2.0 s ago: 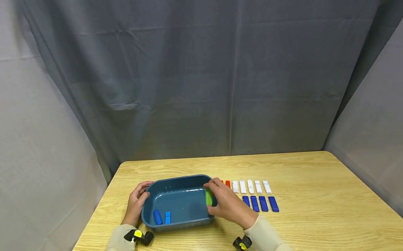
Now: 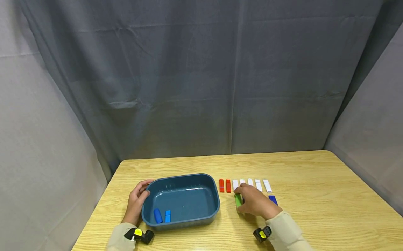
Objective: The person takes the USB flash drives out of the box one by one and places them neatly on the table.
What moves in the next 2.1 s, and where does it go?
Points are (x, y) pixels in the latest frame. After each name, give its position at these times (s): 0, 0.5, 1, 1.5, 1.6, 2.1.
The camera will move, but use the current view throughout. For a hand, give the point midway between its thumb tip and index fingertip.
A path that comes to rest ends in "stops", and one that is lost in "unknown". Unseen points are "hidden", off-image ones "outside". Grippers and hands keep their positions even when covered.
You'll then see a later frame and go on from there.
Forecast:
right hand: (241, 200) (241, 202) (241, 202) (241, 202) (240, 201) (223, 190)

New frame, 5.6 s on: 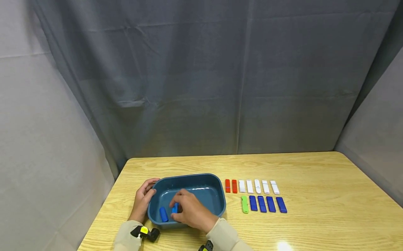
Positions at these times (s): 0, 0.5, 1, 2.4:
light blue USB flash drive: (175, 208) (182, 204) (200, 203) (236, 190)
right hand: (178, 209) (184, 205) (202, 203) (239, 189)

